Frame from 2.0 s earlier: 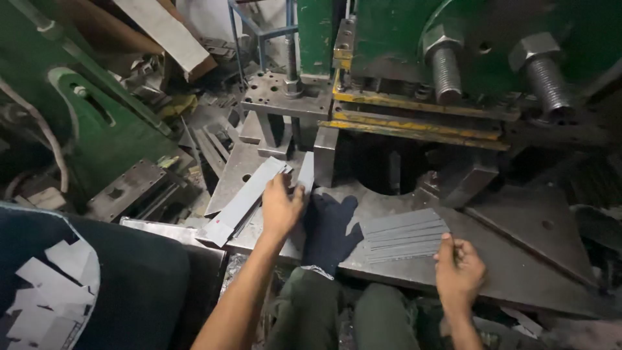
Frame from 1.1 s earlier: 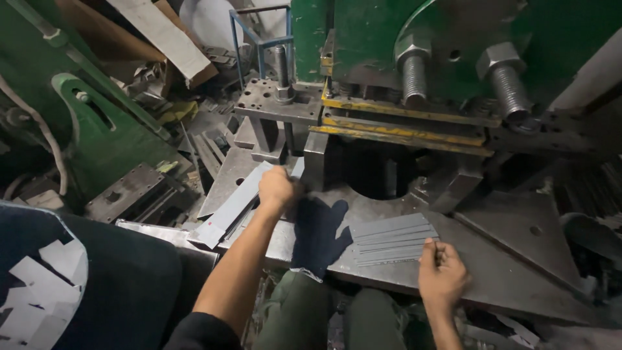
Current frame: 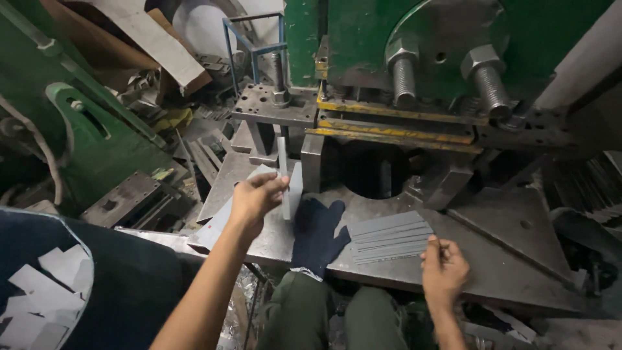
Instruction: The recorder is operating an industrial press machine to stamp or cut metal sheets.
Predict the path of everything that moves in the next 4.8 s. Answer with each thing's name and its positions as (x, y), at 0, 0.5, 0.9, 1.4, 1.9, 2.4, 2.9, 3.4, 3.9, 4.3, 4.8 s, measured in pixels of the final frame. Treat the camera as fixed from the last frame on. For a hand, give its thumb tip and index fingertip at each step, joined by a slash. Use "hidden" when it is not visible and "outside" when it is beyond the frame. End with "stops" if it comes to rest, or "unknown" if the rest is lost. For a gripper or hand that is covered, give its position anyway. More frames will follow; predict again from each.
stack of grey metal strips: (284, 175) (324, 202) (331, 226) (326, 222) (309, 223) (340, 243) (329, 234) (327, 236) (329, 236) stops
grey metal strip: hidden hidden hidden hidden hidden hidden hidden (401, 161) (395, 134) (400, 136) (402, 136)
left hand: (282, 181)/(280, 177) (329, 230)/(309, 198) (335, 249)/(313, 218) (330, 234)/(313, 209) (299, 201)/(309, 196) (336, 233)/(359, 229) (334, 229)/(342, 228) (331, 224)/(340, 224) (332, 223)/(343, 226) (332, 237)/(340, 224) (336, 235)/(345, 225)
right hand: (433, 241)/(430, 246) (332, 257)/(342, 228) (334, 265)/(332, 248) (330, 271)/(335, 247) (334, 267)/(332, 239) (341, 263)/(329, 265) (363, 234)/(360, 230) (416, 170)/(419, 180) (402, 143)/(403, 144) (410, 145)/(412, 145) (413, 143)/(413, 144)

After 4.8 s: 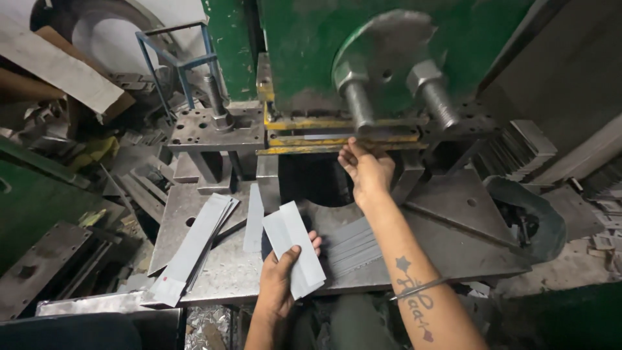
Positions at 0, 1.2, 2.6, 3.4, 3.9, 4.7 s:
grey metal strip: (342, 137) (374, 260) hidden hidden hidden hidden
grey metal strip: hidden (303, 239) (341, 135) (346, 143) (347, 165) hidden
right hand: (354, 142)/(354, 143) (382, 265)/(378, 266) (350, 141)/(350, 141) (351, 144)/(353, 144) (364, 166)/(360, 167) (362, 257)/(364, 263)

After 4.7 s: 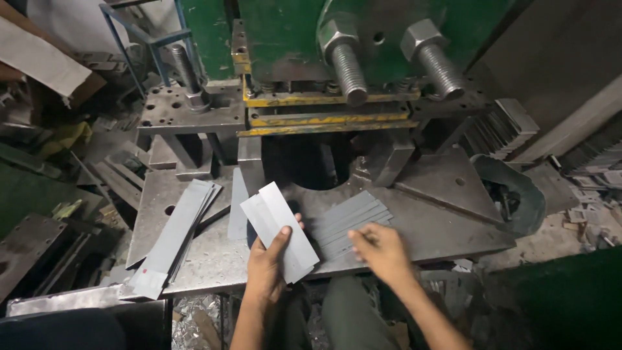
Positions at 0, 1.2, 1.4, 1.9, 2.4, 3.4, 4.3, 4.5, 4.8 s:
right hand: (351, 237)/(353, 243) (340, 121)/(341, 120) (339, 120)/(339, 123) (339, 121)/(340, 122) (343, 126)/(342, 120) (334, 233)/(334, 232) (337, 122)/(340, 121) (341, 121)/(343, 118) (341, 119)/(344, 117)

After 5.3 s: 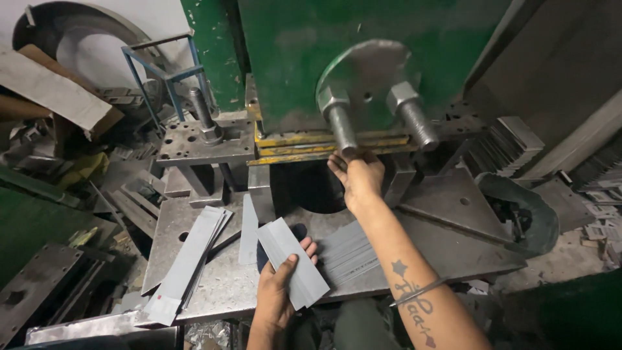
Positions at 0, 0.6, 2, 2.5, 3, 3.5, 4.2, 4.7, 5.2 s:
grey metal strip: (336, 148) (360, 196) hidden hidden hidden hidden hidden hidden hidden
grey metal strip: hidden hidden (330, 165) (333, 144) (333, 145) (336, 150) (384, 274) (368, 268) (359, 276)
left hand: (294, 259)/(295, 243) (288, 257)/(293, 243) (288, 254)/(289, 240) (289, 253)/(290, 240) (292, 261)/(296, 244) (293, 258)/(293, 242) (293, 258)/(291, 245) (294, 259)/(292, 244) (296, 260)/(299, 259)
right hand: (346, 154)/(350, 148) (368, 205)/(365, 206) (346, 173)/(350, 174) (343, 152)/(344, 148) (347, 150)/(350, 149) (353, 156)/(352, 145) (400, 284)/(397, 283) (377, 270)/(379, 270) (312, 265)/(314, 259)

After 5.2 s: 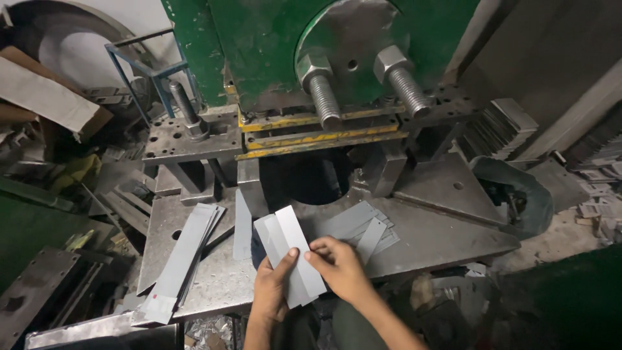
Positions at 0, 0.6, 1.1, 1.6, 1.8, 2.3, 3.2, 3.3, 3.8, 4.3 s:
grey metal strip: (368, 243) (368, 243) (368, 243) (368, 243) (368, 243) (368, 243) (356, 275) (356, 276) hidden hidden
grey metal strip: hidden (315, 137) (320, 135) (319, 136) (322, 134) (324, 137) (378, 245) (379, 245) (378, 222) (367, 230)
left hand: (291, 253)/(295, 251) (282, 248)/(287, 235) (283, 248)/(288, 235) (283, 248)/(289, 236) (283, 256)/(286, 234) (283, 254)/(287, 236) (283, 258)/(284, 239) (283, 259)/(282, 239) (281, 259)/(278, 238) (287, 257)/(290, 248)
right hand: (307, 258)/(309, 251) (318, 145)/(321, 145) (323, 138)/(320, 140) (326, 138)/(326, 140) (328, 137)/(328, 143) (340, 136)/(329, 138) (357, 308)/(352, 259) (360, 297)/(353, 259) (354, 253)/(348, 228) (314, 245)/(309, 234)

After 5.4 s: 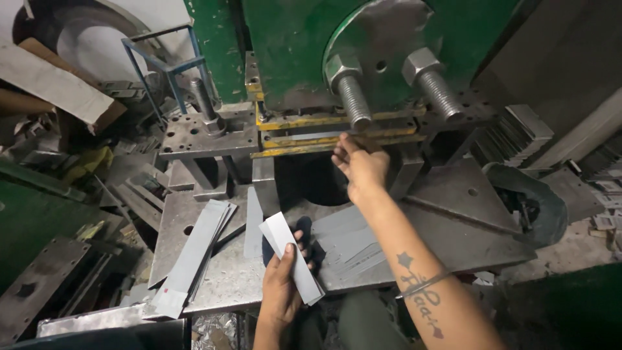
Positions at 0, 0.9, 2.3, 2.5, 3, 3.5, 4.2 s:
grey metal strip: hidden hidden (343, 167) (329, 137) (336, 134) (338, 136) (358, 187)
right hand: (345, 137)/(344, 141) (355, 152)/(358, 142) (351, 172)/(356, 175) (342, 144)/(342, 145) (348, 138)/(348, 139) (348, 139)/(348, 141) (366, 196)/(365, 197)

